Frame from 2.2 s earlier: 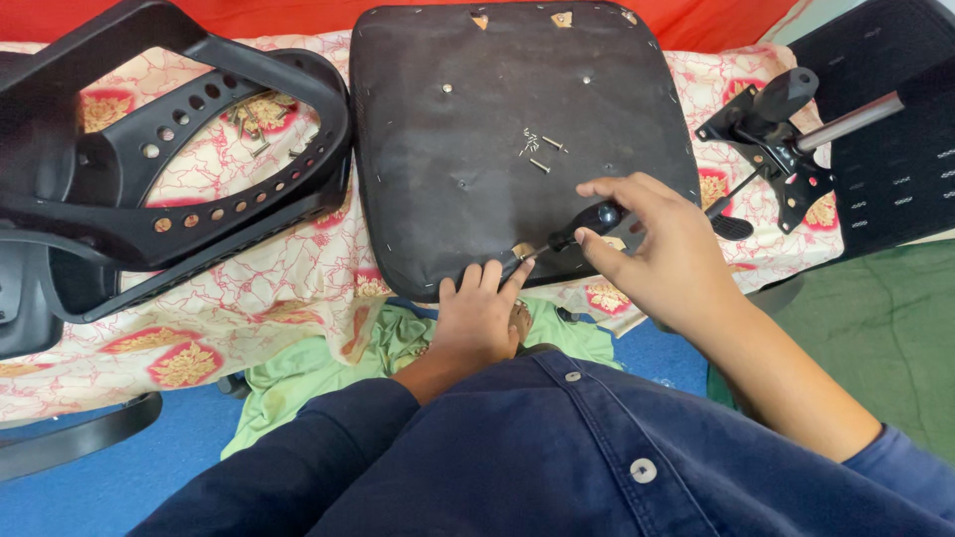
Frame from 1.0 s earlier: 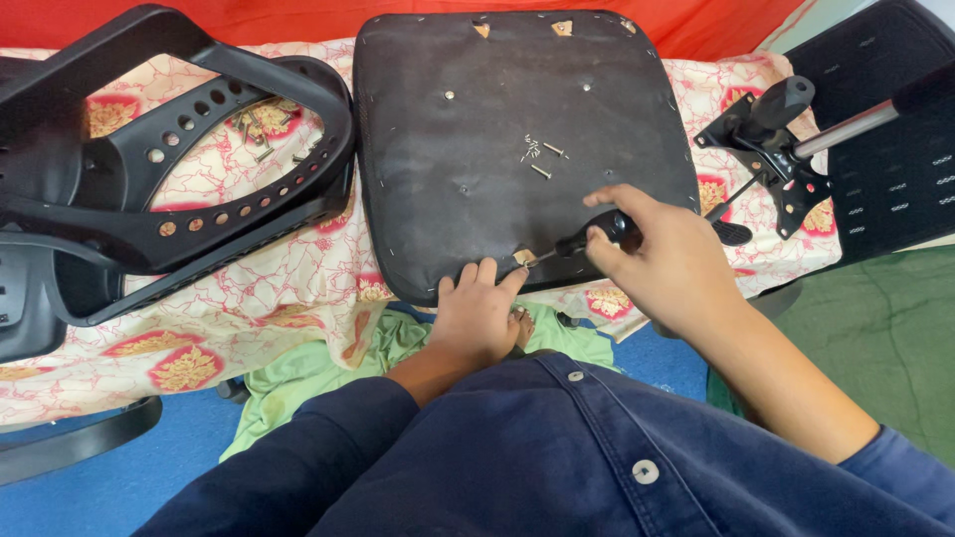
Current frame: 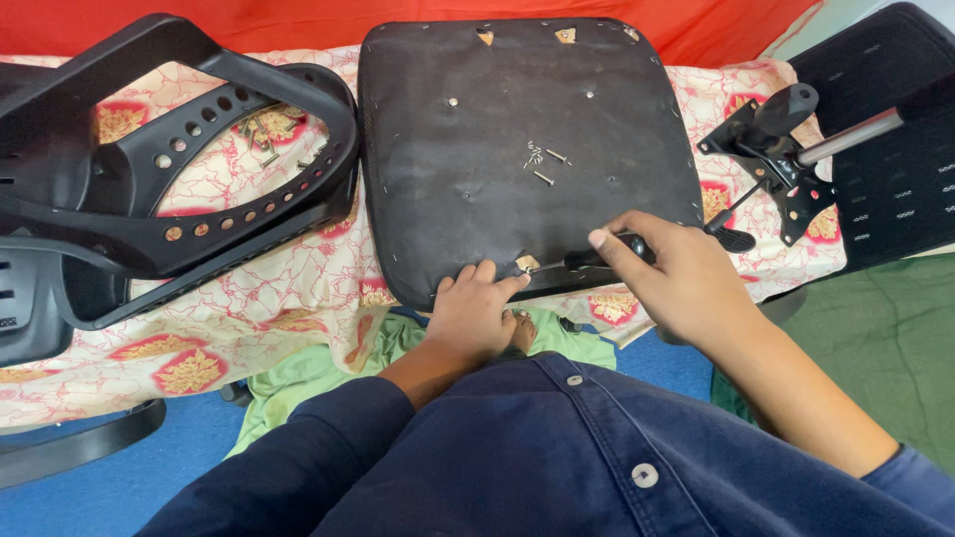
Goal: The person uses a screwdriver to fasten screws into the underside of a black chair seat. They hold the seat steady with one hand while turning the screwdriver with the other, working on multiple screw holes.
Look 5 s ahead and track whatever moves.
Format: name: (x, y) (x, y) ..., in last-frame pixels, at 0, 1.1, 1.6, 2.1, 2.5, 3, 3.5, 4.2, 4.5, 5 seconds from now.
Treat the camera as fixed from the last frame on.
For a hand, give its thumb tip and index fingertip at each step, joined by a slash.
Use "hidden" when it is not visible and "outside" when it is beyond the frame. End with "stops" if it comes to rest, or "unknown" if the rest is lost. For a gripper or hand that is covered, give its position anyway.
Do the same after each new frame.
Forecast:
right hand: (599, 250)/(610, 241) (600, 253)/(619, 240) (599, 256)/(619, 235) (591, 263)/(613, 226) (592, 260)/(613, 229) (605, 241)/(622, 232) (609, 247)/(621, 213) (600, 244)/(625, 209) (605, 235)/(621, 221) (609, 251)/(619, 215)

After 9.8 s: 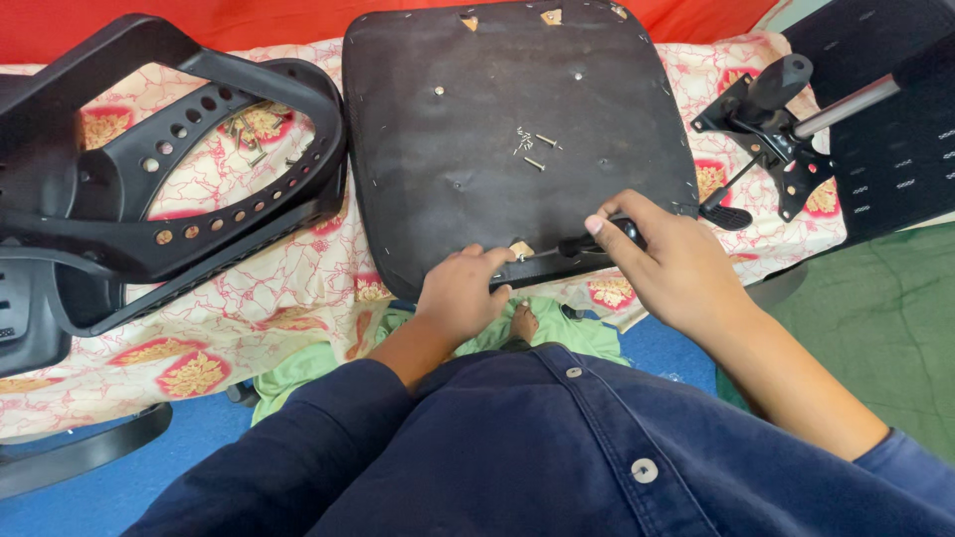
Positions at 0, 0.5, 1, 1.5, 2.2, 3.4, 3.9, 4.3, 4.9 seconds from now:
black-handled screwdriver: (583, 243) (593, 237) (609, 245) (617, 246) (626, 248) (613, 236) (617, 233) (616, 234) (622, 243)
small silver screw: (521, 258) (533, 258) (556, 270) (587, 277) (596, 273) (580, 266) stops
left hand: (507, 290)/(509, 260) (472, 253)/(454, 277) (475, 244)/(459, 275) (474, 235)/(461, 267) (466, 228)/(457, 262) (465, 218)/(453, 260) stops
right hand: (595, 235)/(610, 223) (613, 231)/(616, 218) (614, 241)/(618, 221) (622, 233)/(604, 214) (637, 233)/(614, 254) (604, 240)/(617, 211) (611, 239)/(627, 203) (616, 238)/(629, 205) (615, 240)/(628, 224)

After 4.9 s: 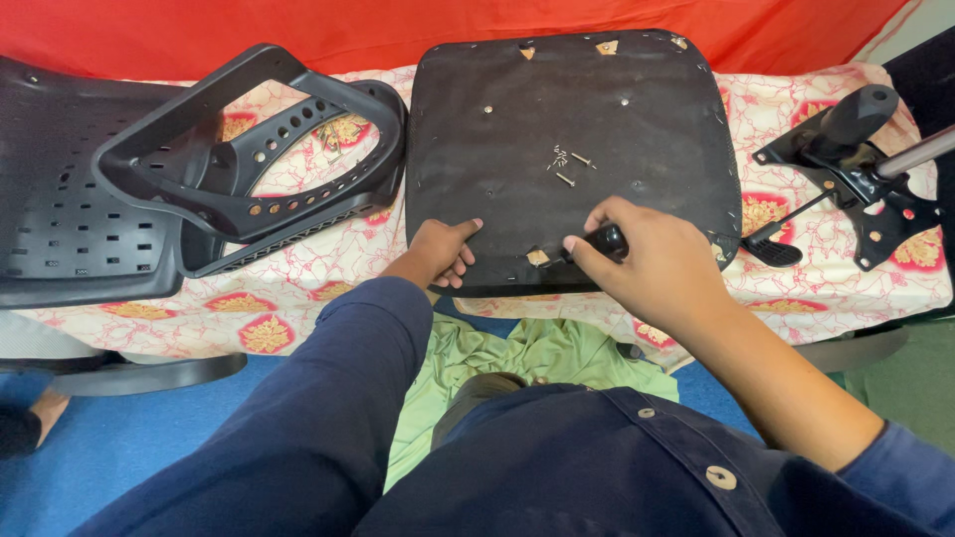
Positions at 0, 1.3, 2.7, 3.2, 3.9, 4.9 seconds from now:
right hand: (572, 245)/(594, 233) (567, 252)/(578, 230) (567, 245)/(586, 229) (567, 236)/(586, 217) (568, 251)/(584, 216) (571, 252)/(593, 215)

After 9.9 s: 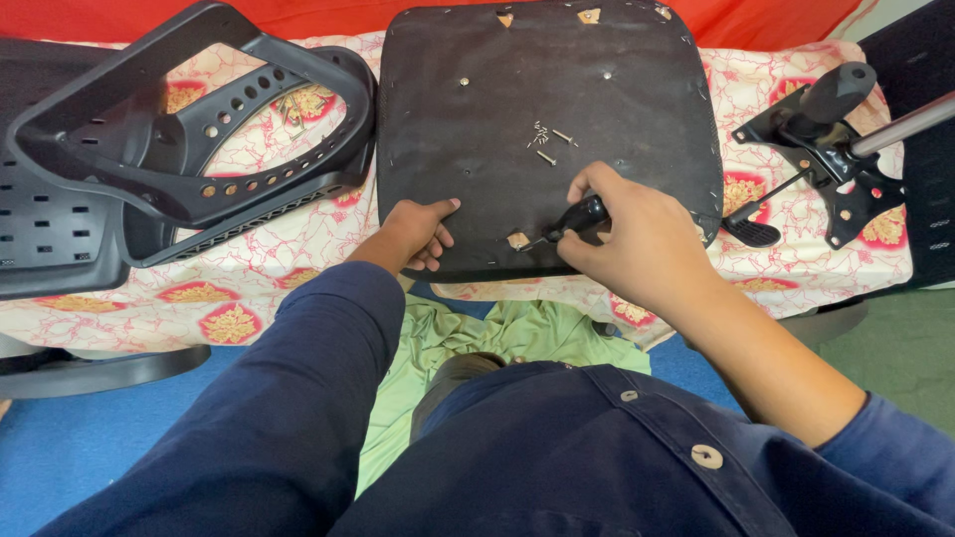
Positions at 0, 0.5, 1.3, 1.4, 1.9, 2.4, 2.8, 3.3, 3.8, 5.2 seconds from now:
right hand: (565, 237)/(579, 198) (557, 223)/(573, 199) (560, 235)/(569, 191) (560, 235)/(577, 213) (565, 238)/(582, 225) (564, 241)/(574, 196) (565, 243)/(580, 199) (569, 240)/(588, 194) (557, 238)/(584, 199) (596, 191)/(612, 184)

